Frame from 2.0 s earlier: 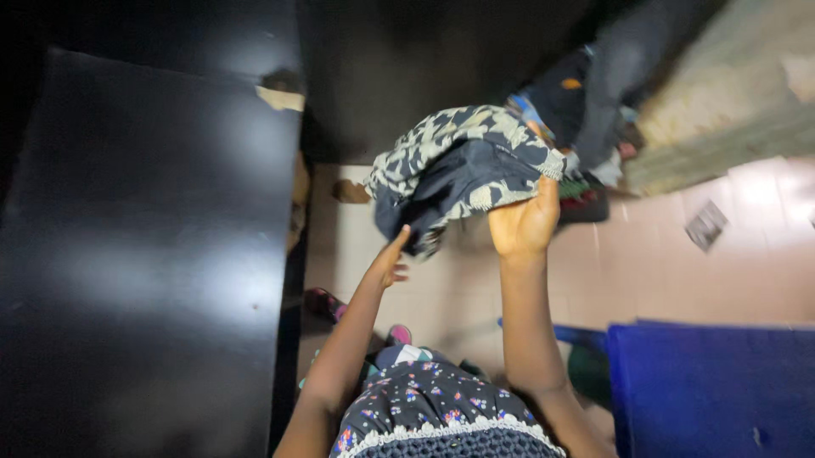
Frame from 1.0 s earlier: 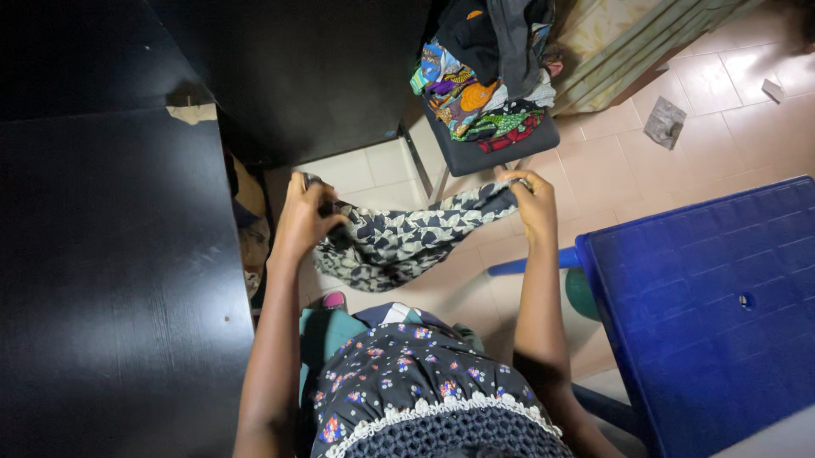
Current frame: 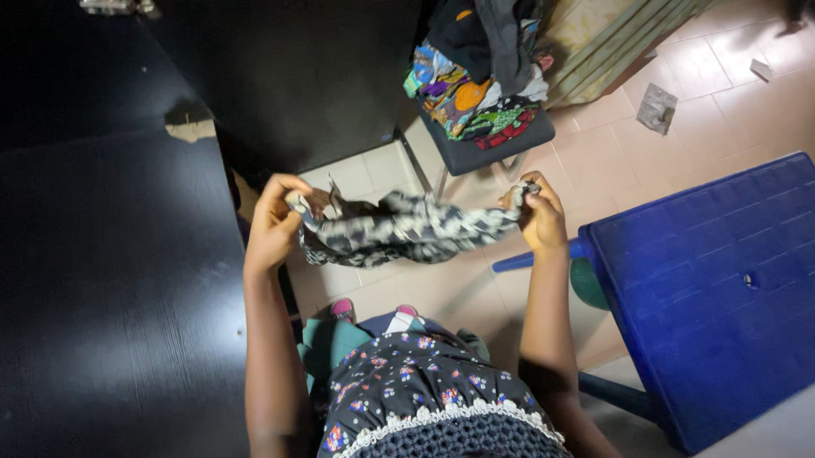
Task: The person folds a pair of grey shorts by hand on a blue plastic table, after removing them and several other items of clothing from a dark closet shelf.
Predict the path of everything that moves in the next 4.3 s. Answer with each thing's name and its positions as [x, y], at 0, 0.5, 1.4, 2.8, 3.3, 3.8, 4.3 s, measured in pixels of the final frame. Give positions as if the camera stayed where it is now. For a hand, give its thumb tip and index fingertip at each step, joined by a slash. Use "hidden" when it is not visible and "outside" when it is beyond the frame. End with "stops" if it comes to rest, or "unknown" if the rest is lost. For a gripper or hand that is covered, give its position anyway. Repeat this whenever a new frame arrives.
black and cream patterned garment: [410, 229] [431, 268] [454, 232] [558, 179] [572, 193] [601, 91] [581, 54]
left hand: [303, 212]/[303, 195] [430, 243]/[421, 237] [471, 189]/[447, 187] [546, 184]/[542, 175] [544, 152]/[540, 153] [572, 92]/[560, 46] [582, 43]/[583, 34]
right hand: [524, 195]/[522, 183] [454, 220]/[450, 214] [466, 232]/[477, 202] [572, 198]/[578, 178] [587, 186]/[576, 177] [581, 96]/[605, 72] [563, 94]/[569, 58]

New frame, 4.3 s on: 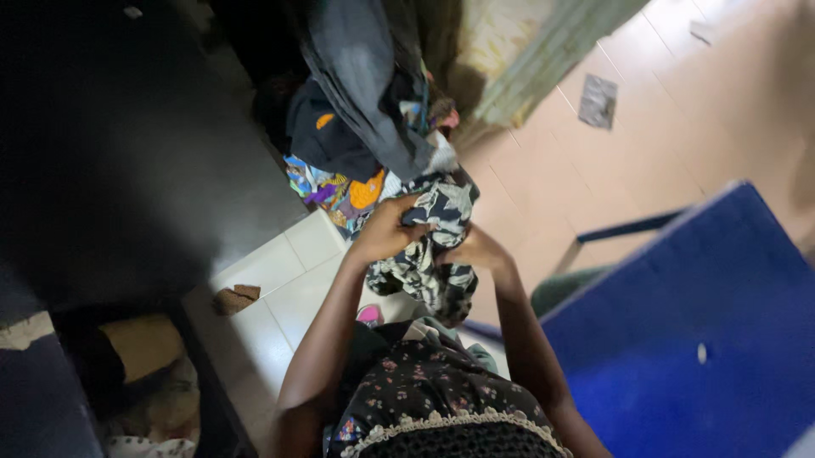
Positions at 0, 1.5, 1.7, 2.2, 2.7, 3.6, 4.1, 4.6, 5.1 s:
black and cream patterned garment: [433, 242] hidden [326, 68] [332, 67] [336, 81] [374, 92] [418, 111] [422, 83] [347, 66]
grey denim jeans: [357, 70] outside outside outside outside outside stops
left hand: [432, 228]/[435, 208] [358, 38]/[354, 25] [391, 84]/[389, 80] [375, 101]/[360, 88] [398, 103]/[345, 83] [450, 121]/[415, 99] [385, 108]/[366, 119] [407, 76]/[381, 64] [348, 126]/[306, 135]
right hand: [436, 260]/[438, 206] [354, 69]/[348, 58] [385, 67]/[380, 57] [454, 25]/[450, 26] [401, 91]/[418, 50] [405, 104]/[408, 100] [430, 91]/[420, 76] [437, 84]/[431, 47] [355, 49]/outside

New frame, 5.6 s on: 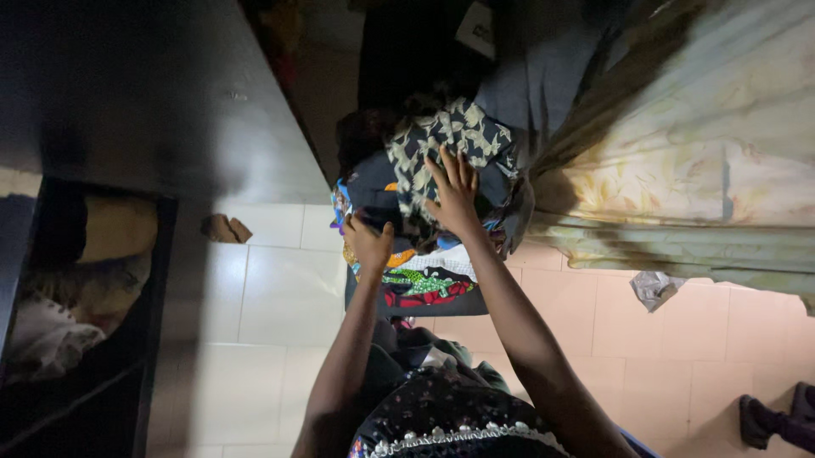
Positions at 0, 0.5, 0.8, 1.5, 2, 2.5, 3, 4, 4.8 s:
grey denim jeans: [541, 76] [541, 76] [541, 76] [586, 80] [576, 98] [584, 204] [592, 294] outside outside
left hand: [390, 225]/[358, 209] [440, 208]/[446, 205] [485, 197]/[493, 195] [565, 166]/[548, 158] [609, 191]/[599, 189] [554, 208]/[554, 180] [587, 333]/[583, 302] outside outside
right hand: [427, 200]/[427, 160] [508, 206]/[506, 196] [554, 144]/[558, 134] [596, 157]/[583, 153] [610, 127]/[578, 129] [610, 200]/[594, 167] [611, 245]/[581, 238] outside outside

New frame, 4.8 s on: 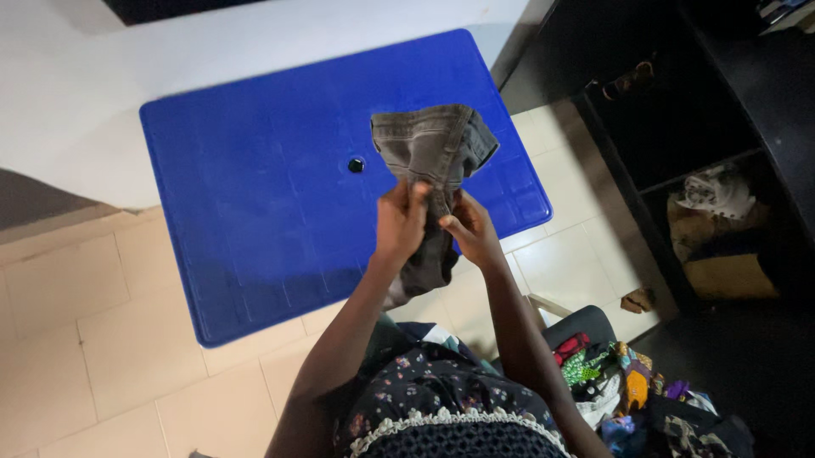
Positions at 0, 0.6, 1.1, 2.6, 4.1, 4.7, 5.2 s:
grey denim jeans: [430, 184] [387, 167] [432, 162] [458, 223] [394, 185] [390, 198] [390, 197]
left hand: [425, 185]/[428, 192] [337, 147]/[360, 153] [358, 145]/[353, 144] [260, 254]/[240, 265] [343, 287]/[327, 287] [309, 310]/[303, 302] [293, 295]/[292, 283]
right hand: [439, 216]/[437, 198] [444, 169]/[452, 134] [459, 145]/[464, 137] [613, 139]/[610, 120] [390, 257]/[394, 261] [391, 265]/[392, 260] [402, 271]/[406, 266]

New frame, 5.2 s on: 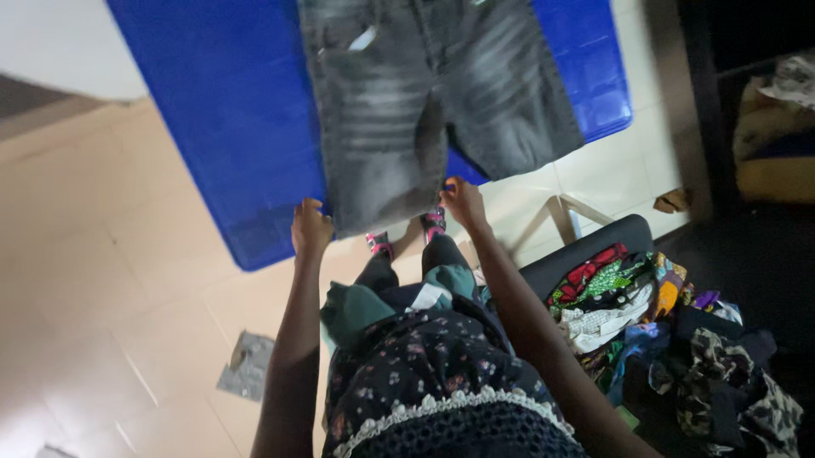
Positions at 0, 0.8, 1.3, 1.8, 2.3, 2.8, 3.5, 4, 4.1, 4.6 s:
grey denim jeans: [433, 102] [406, 99] [424, 77] [415, 89] [407, 80] [371, 100] [375, 113] [377, 128] [377, 126] [370, 107]
left hand: [325, 218]/[322, 206] [461, 153]/[444, 160] [531, 87]/[512, 78] [520, 79]/[503, 79] [494, 29]/[463, 25] [325, 144]/[296, 141] [352, 211]/[350, 208] [331, 210]/[329, 224] [334, 211]/[331, 221] [337, 157]/[331, 160]
right hand: [442, 190]/[446, 184] [563, 133]/[572, 128] [557, 136]/[565, 132] [561, 142]/[569, 134] [523, 137]/[517, 105] [387, 186]/[376, 164] [405, 172]/[407, 185] [431, 182]/[432, 174] [431, 183]/[429, 175] [447, 146]/[441, 144]

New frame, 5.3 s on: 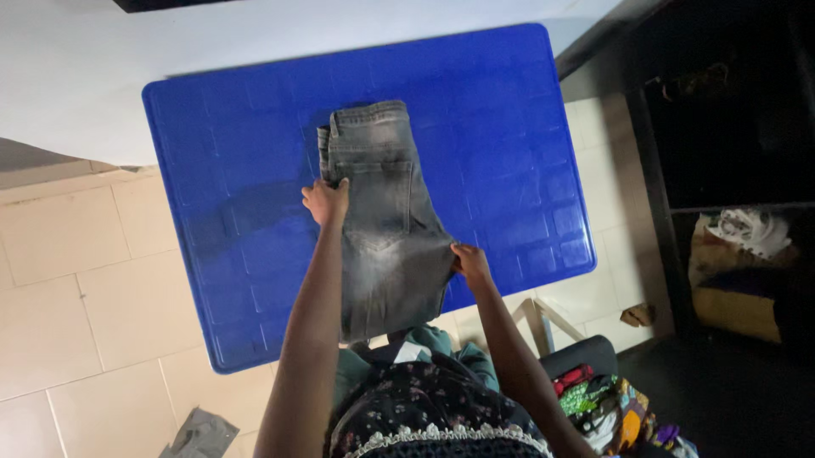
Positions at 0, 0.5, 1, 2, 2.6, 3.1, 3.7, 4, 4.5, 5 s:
grey denim jeans: [385, 223] [390, 232] [476, 247] [497, 169] [485, 168] [481, 172] [541, 155] [562, 155] [573, 162] [579, 169]
left hand: [344, 182]/[326, 184] [352, 166]/[322, 170] [438, 223]/[439, 214] [421, 214]/[405, 210] [503, 202]/[501, 177] [532, 206]/[524, 185] [593, 188]/[584, 169] [619, 187]/[608, 168] [629, 196]/[624, 179] [632, 212]/[629, 189]
right hand: [451, 240]/[449, 244] [451, 251]/[454, 254] [567, 294]/[553, 292] [577, 125]/[579, 119] [561, 191]/[580, 188] [569, 182]/[568, 194] [631, 168]/[621, 185] [654, 165]/[644, 181] [662, 175]/[651, 187] [672, 189]/[662, 206]

